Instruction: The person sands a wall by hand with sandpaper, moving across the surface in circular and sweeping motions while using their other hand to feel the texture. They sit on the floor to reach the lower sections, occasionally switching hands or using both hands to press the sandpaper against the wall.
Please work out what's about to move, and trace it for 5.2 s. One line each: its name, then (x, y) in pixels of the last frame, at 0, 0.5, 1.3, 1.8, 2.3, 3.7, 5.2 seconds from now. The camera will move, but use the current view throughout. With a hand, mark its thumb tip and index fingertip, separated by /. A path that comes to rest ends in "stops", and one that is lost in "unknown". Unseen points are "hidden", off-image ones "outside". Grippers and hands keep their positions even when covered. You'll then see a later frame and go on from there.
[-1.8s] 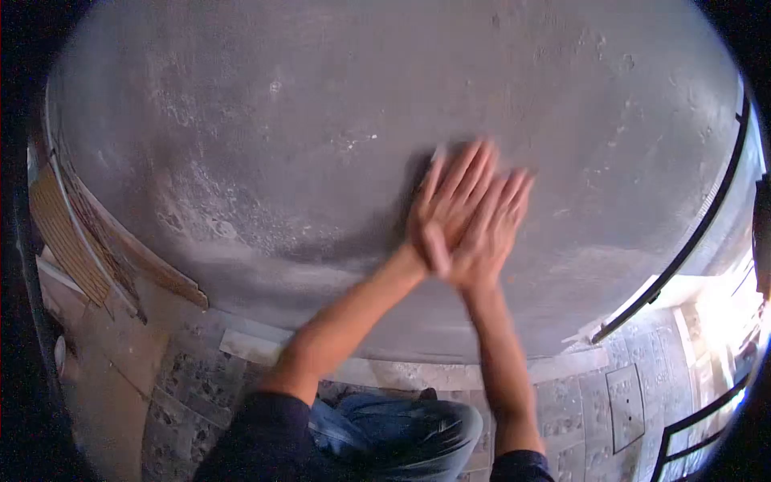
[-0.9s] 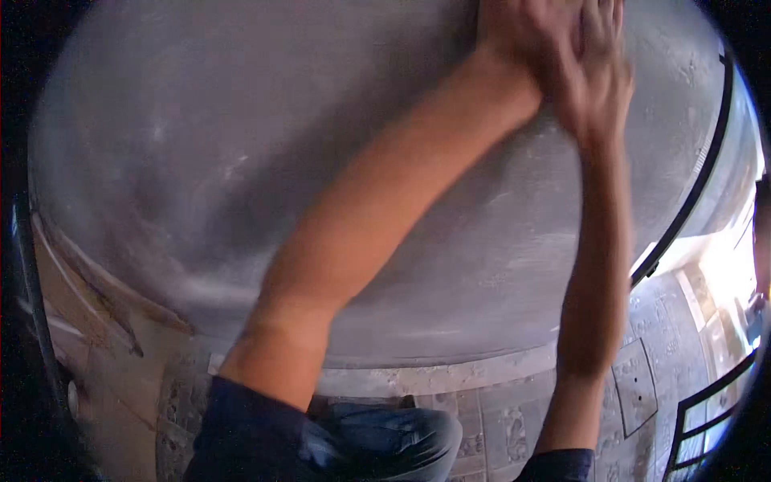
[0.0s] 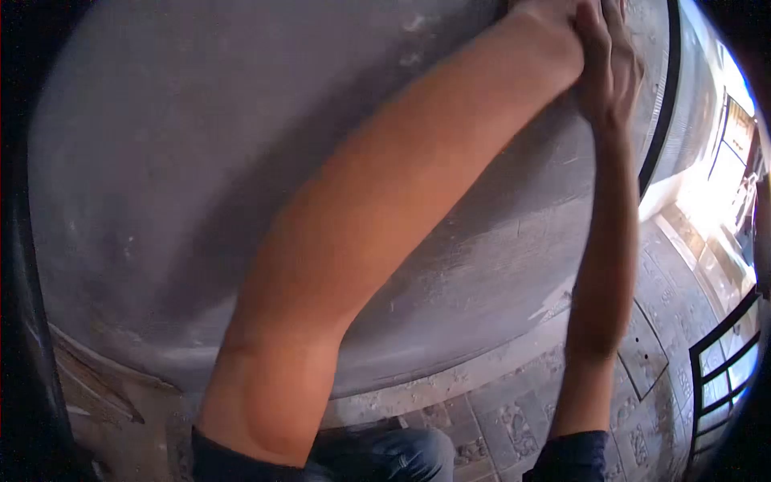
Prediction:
sheet of sandpaper: (496, 286) (519, 300) (71, 256) (453, 3) (47, 227) outside (88, 78)
left hand: (602, 41)/outside (502, 309)/(533, 287) (122, 250)/(89, 215) (443, 93)/(488, 5) (80, 227)/(61, 204) (106, 284)/(78, 250) (242, 349)/(194, 338)
right hand: (580, 37)/(618, 2) (478, 329)/(525, 293) (97, 294)/(72, 230) (372, 98)/(464, 13) (71, 294)/(46, 211) outside unknown

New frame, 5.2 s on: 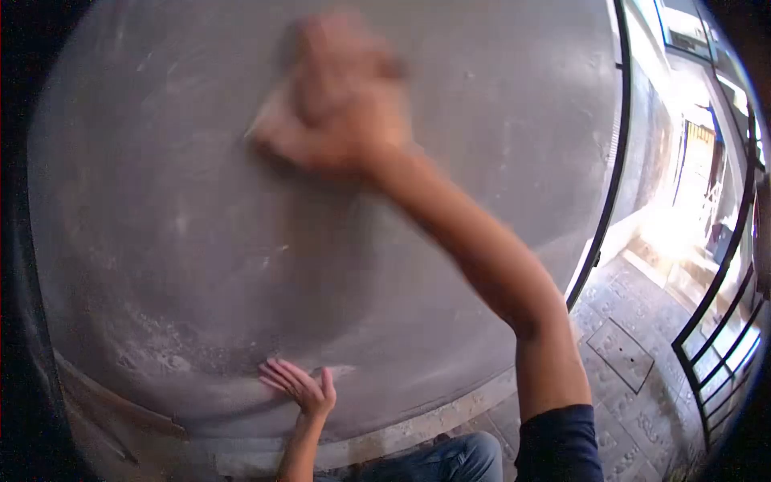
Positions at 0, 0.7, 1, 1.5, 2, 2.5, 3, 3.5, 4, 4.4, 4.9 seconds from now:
sheet of sandpaper: (316, 94) (501, 109) (591, 142) (594, 162) (548, 214) (515, 223) (566, 235) (574, 269) (557, 304) (549, 302) (560, 287)
left hand: (322, 368)/(276, 359) (360, 351)/(322, 331) unknown
right hand: (292, 127)/(325, 41) (437, 139)/(463, 70) (573, 120)/(593, 113) (557, 146)/(588, 130) (539, 215)/(574, 191) (514, 220)/(541, 180) (560, 236)/(579, 220) (556, 269)/(575, 260) (552, 302)/(564, 302) (549, 301)/(558, 300) (555, 295)/(565, 290)

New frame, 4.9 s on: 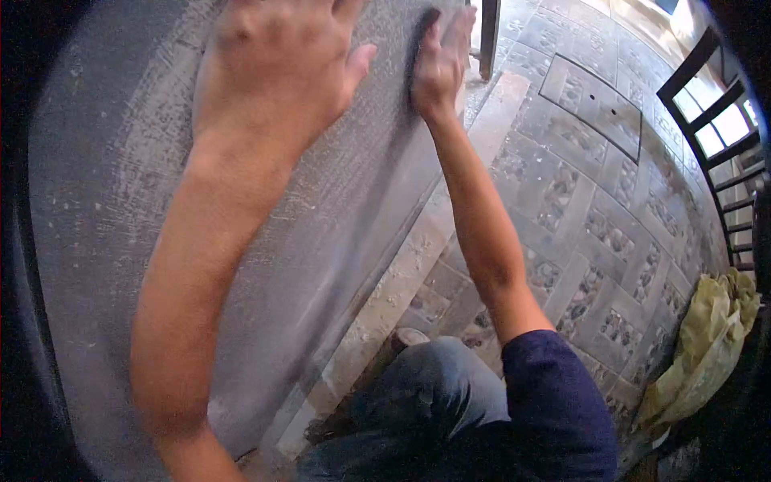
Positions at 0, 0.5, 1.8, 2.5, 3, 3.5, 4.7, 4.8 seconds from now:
sheet of sandpaper: (448, 34) (447, 70) (448, 139) (443, 73) (408, 76) (356, 191) (329, 298) (350, 293)
left hand: (377, 59)/outside (366, 56)/outside (364, 19)/outside (396, 66)/outside (315, 135)/(270, 40) (236, 415)/(230, 405) (272, 410)/(283, 410) (273, 408)/(284, 407)
right hand: (443, 53)/(463, 36) (443, 76)/(458, 55) (446, 118)/(458, 113) (426, 77)/(455, 49) (388, 81)/(430, 65) (337, 207)/(368, 177) (308, 296)/(341, 266) (335, 281)/(362, 260)

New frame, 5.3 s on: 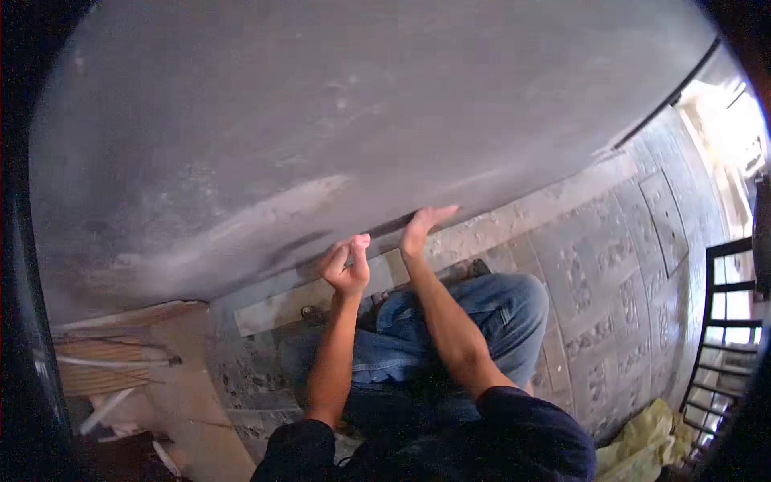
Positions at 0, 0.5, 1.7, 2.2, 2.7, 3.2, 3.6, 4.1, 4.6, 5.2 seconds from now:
sheet of sandpaper: (430, 217) (403, 216) (412, 222) (399, 225) (427, 212) (392, 233) (351, 248) (357, 251) (361, 244) (362, 247)
left hand: (355, 237)/(360, 240) (324, 246)/(336, 250) (369, 259)/(386, 262) (371, 257)/(389, 255) (410, 215)/(430, 208) (348, 242)/(374, 225) (315, 252)/(328, 239) (339, 253)/(343, 240) (353, 240)/(363, 232) (336, 245)/(355, 233)
right hand: (428, 199)/(458, 193) (424, 203)/(440, 203) (460, 205)/(437, 187) (444, 205)/(426, 194) (475, 187)/(433, 196) (487, 204)/(462, 209) (457, 214)/(440, 222) (433, 222)/(424, 230) (413, 233)/(414, 236) (405, 245)/(412, 247)

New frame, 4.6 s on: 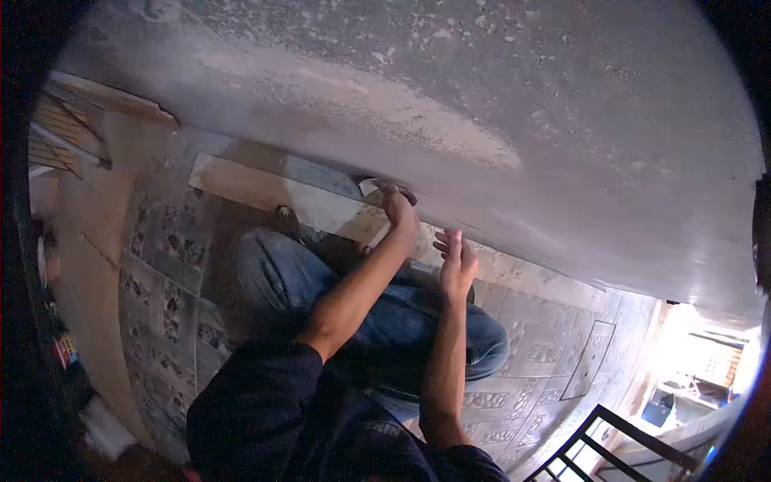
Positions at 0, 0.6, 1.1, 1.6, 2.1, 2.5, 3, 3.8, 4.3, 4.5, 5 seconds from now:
sheet of sandpaper: (385, 190) (385, 194) (380, 192) (337, 170) (309, 163) (321, 168) (372, 193) (386, 146) (291, 84) (186, 77) (213, 103)
left hand: (382, 182)/(395, 181) (365, 174)/(387, 176) (368, 180)/(372, 183) (341, 161)/(342, 156) (314, 158)/(308, 153) (326, 162)/(319, 157) (387, 190)/(381, 179) (413, 170)/(393, 136) (414, 95)/(310, 50) (281, 50)/(190, 54) (243, 96)/(205, 103)
right hand: (460, 231)/(448, 230) (441, 234)/(437, 236) (430, 238)/(427, 238) (430, 236)/(422, 238) (424, 241)/(418, 245) (420, 241)/(417, 246) (413, 244)/(413, 247) (476, 316)/(484, 259) (501, 377)/(502, 310) (590, 384)/(605, 233) unknown

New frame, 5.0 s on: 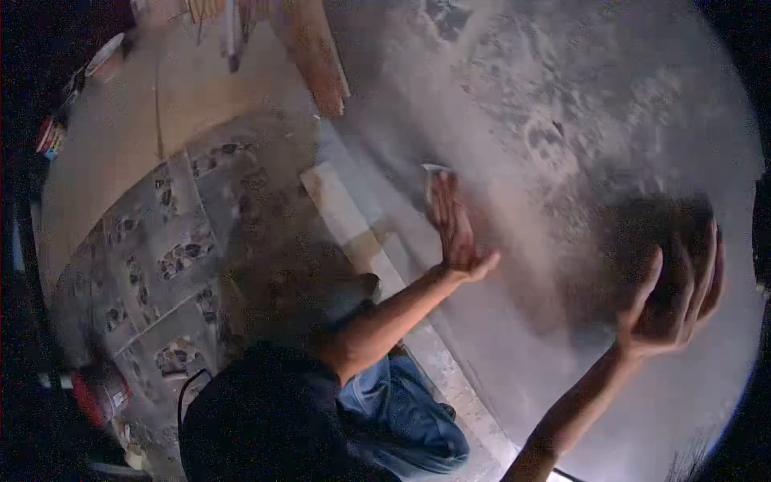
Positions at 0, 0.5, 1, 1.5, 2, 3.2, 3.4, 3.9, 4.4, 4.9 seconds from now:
sheet of sandpaper: (441, 193) (382, 203) (372, 172) (385, 177) (375, 181) (392, 195) (393, 199) (401, 200) (436, 229) (419, 196)
left hand: (471, 220)/(431, 180) (388, 180)/(375, 178) (373, 159)/(365, 160) (395, 159)/(377, 158) (374, 165)/(370, 165) (406, 185)/(393, 183) (402, 181)/(389, 179) (408, 184)/(407, 181) (477, 253)/(444, 220) (460, 212)/(440, 193)
right hand: (682, 257)/(692, 235) (670, 278)/(673, 262) (664, 286)/(658, 274) (668, 290)/(657, 282) (663, 274)/(652, 269) (653, 313)/(658, 290) (646, 309)/(649, 291) (640, 283)/(636, 284) (631, 278)/(630, 280) (632, 279)/(632, 283)

